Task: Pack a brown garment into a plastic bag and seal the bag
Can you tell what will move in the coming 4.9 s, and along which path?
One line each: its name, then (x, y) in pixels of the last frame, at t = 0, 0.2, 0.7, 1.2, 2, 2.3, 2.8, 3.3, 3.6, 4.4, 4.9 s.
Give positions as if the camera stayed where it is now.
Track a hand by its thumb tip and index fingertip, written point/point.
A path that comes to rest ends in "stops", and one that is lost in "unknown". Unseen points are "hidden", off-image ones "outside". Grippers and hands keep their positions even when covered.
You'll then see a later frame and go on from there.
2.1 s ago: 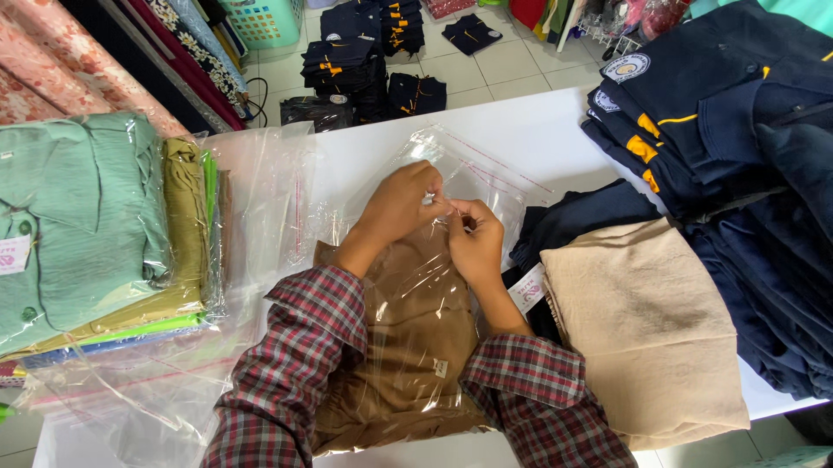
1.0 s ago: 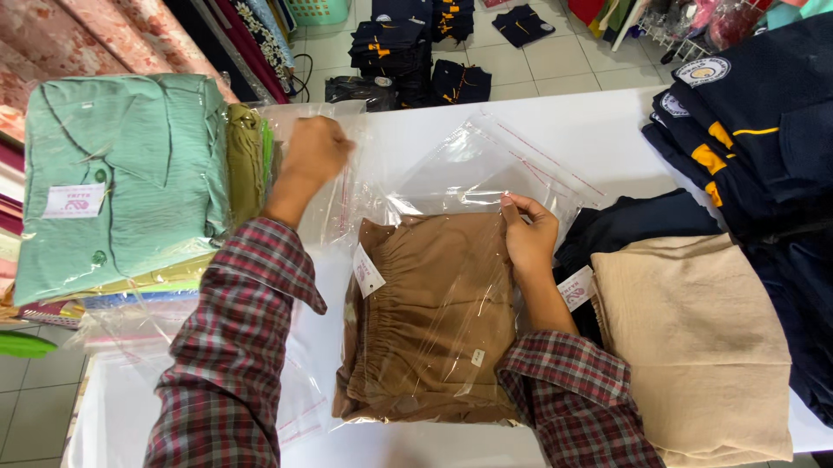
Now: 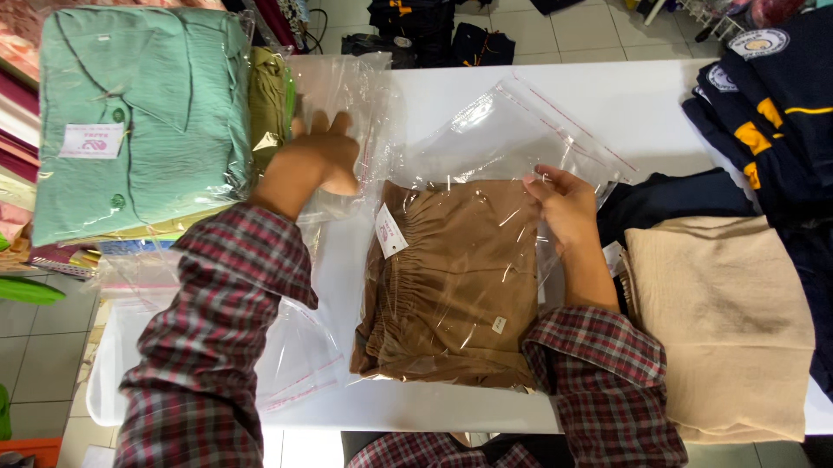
left hand: (350, 186)/(343, 163) (377, 163)/(346, 180) (380, 198)/(380, 207) (401, 174)/(386, 196) (386, 172)/(387, 164) (379, 174)/(378, 170) (361, 166)/(382, 183) (389, 179)/(381, 186) (386, 179)/(383, 176) (375, 172)/(376, 161) (366, 188)/(366, 173)
right hand: (522, 182)/(535, 173) (515, 190)/(530, 177) (514, 188)/(529, 179) (526, 182)/(536, 182) (540, 178)/(543, 177) (546, 185)/(550, 180) (567, 162)/(544, 192) (537, 185)/(541, 194) (539, 193)/(541, 188) (550, 196)/(543, 180) (555, 211)/(548, 183)

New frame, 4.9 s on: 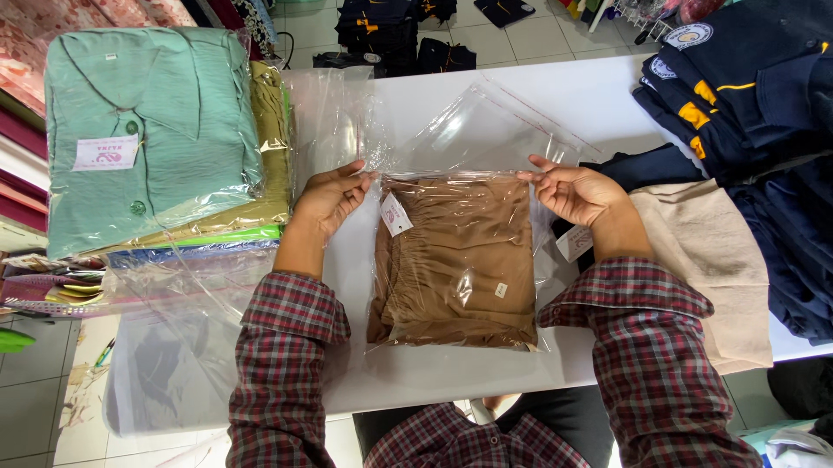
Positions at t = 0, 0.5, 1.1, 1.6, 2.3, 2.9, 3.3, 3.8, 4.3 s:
brown garment in a clear plastic bag: (454, 261) (455, 261) (456, 259) (466, 257) (462, 259) (458, 258) (461, 253) (455, 243) (466, 239)
left hand: (365, 183)/(363, 170) (371, 192)/(376, 185) (384, 189)/(381, 182) (473, 226)/(450, 193) (470, 228)/(450, 197) (435, 249)/(388, 236) (428, 254)/(409, 227) (418, 269)/(395, 232) (398, 273)/(400, 230)
right hand: (540, 187)/(530, 165) (521, 194)/(527, 163) (537, 199)/(535, 177) (504, 213)/(498, 186) (474, 236)/(471, 205) (502, 268)/(541, 247) (515, 268)/(542, 235) (502, 280)/(518, 250) (519, 219)/(528, 201)

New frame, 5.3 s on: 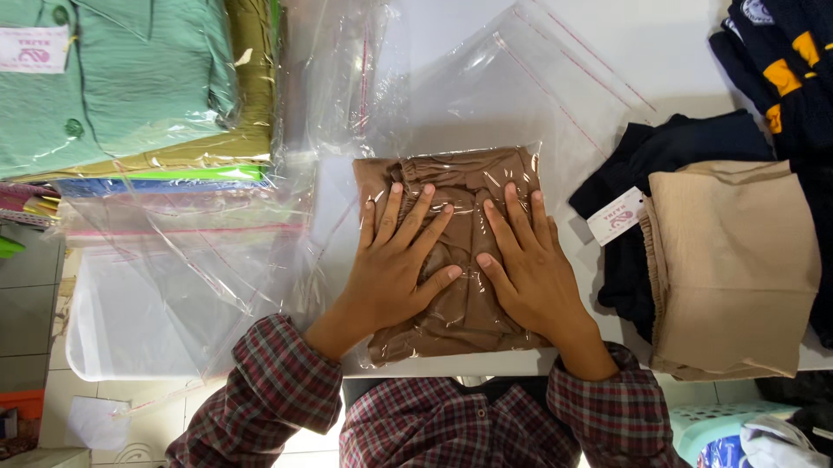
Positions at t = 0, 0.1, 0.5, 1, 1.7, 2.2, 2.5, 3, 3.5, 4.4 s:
brown garment in a clear plastic bag: (453, 254) (453, 256) (447, 277) (464, 270) outside outside outside outside outside (30, 6)
empty clear plastic bag: (508, 97) (508, 97) (508, 97) (508, 97) hidden hidden hidden hidden hidden (477, 165)
left hand: (461, 279)/(451, 216) (462, 278)/(450, 215) (440, 284)/(414, 227) (441, 267)/(397, 224) outside outside outside outside outside (373, 154)/(372, 141)
right hand: (482, 263)/(487, 212) (483, 262)/(485, 213) (511, 263)/(538, 220) (516, 253)/(530, 228) outside outside outside outside outside (505, 201)/(503, 182)

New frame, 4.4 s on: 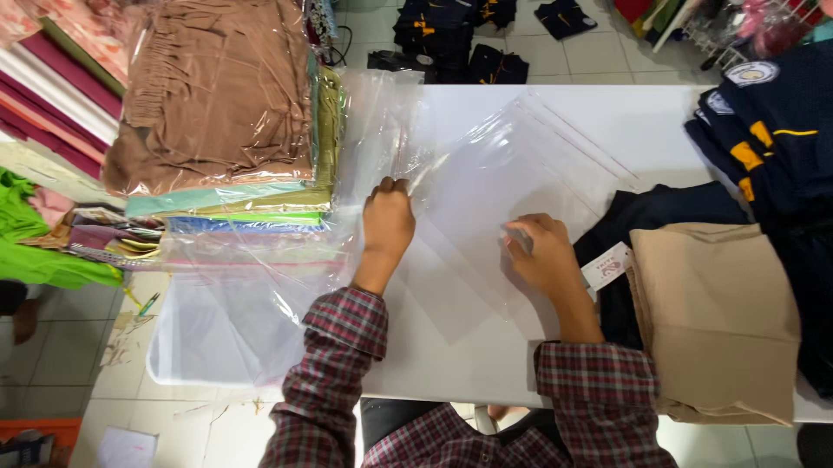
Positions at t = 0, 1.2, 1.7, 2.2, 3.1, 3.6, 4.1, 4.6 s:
empty clear plastic bag: (488, 214) (469, 194) (480, 209) (493, 311) (477, 253) (467, 178) (476, 169) (487, 168)
left hand: (403, 205)/(403, 195) (392, 174)/(389, 173) (399, 209)/(390, 190) (450, 244)/(425, 182) (420, 233)/(422, 223) (399, 195)/(383, 211) (450, 218)/(456, 231) (452, 220)/(419, 191)
right hand: (512, 244)/(510, 229) (555, 197)/(547, 193) (540, 209)/(571, 175) (539, 272)/(512, 221) (533, 212)/(563, 171) (527, 221)/(532, 211) (486, 229)/(488, 223) (511, 227)/(501, 216)

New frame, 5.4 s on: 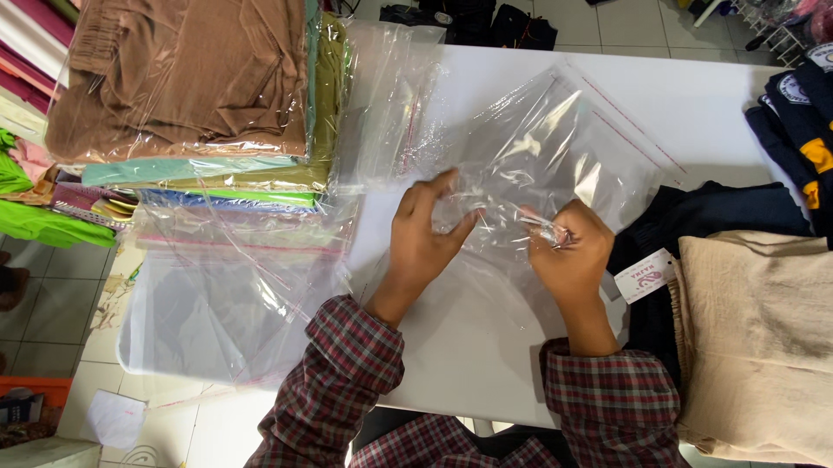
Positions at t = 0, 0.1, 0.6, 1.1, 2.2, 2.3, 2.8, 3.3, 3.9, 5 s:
empty clear plastic bag: (521, 169) (520, 170) (500, 171) (507, 154) (418, 171) (411, 167) (408, 167) (396, 188) (366, 202) (482, 198)
left hand: (470, 213)/(451, 178) (465, 209)/(454, 196) (455, 200)/(420, 193) (488, 221)/(480, 202) (337, 152)/(402, 121) (335, 156)/(390, 111) (427, 138)/(369, 116) (360, 135)/(382, 99) (364, 135)/(313, 104) (362, 159)/(392, 123)
right hand: (533, 211)/(562, 246) (533, 210)/(563, 253) (544, 211)/(563, 227) (528, 231)/(503, 229) (497, 233)/(495, 215) (496, 234)/(486, 219) (478, 263)/(447, 257) (470, 272)/(438, 273) (454, 297)/(424, 294) (592, 194)/(591, 188)

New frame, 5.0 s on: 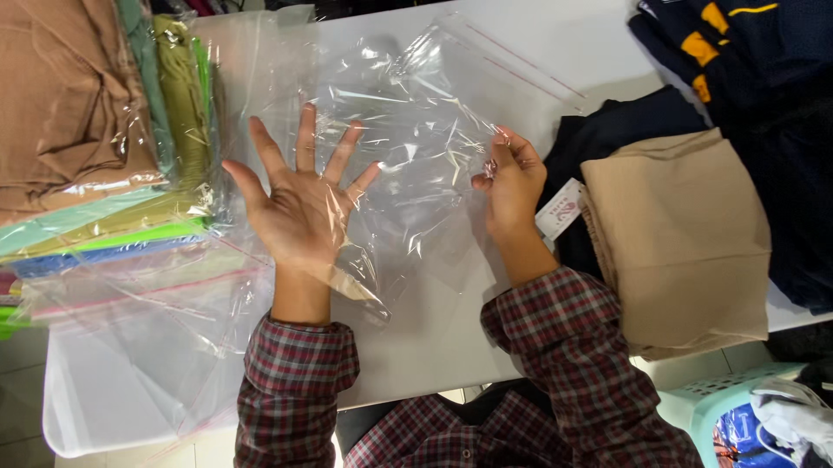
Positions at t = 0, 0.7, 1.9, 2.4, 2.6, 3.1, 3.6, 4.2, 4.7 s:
empty clear plastic bag: (384, 175) (412, 123) (412, 132) stops
folded beige garment: (679, 241) (679, 241) (663, 245) (663, 246) (670, 247) (659, 261) (596, 254) (495, 247) (507, 279)
left hand: (233, 169)/(258, 121) (431, 255)/(414, 243) (665, 254)/(599, 205) (648, 249)/(590, 201) (656, 243)/(605, 199) (654, 260)/(618, 203) (612, 252)/(587, 187) (507, 256)/(470, 204) (533, 348)/(520, 289)
right hand: (497, 143)/(496, 137) (478, 155)/(529, 115) (743, 250)/(733, 262) (744, 250)/(757, 229) (760, 253)/(767, 228) (781, 275)/(716, 258) (676, 282)/(645, 251) (602, 322)/(575, 294) (547, 303)/(491, 267)

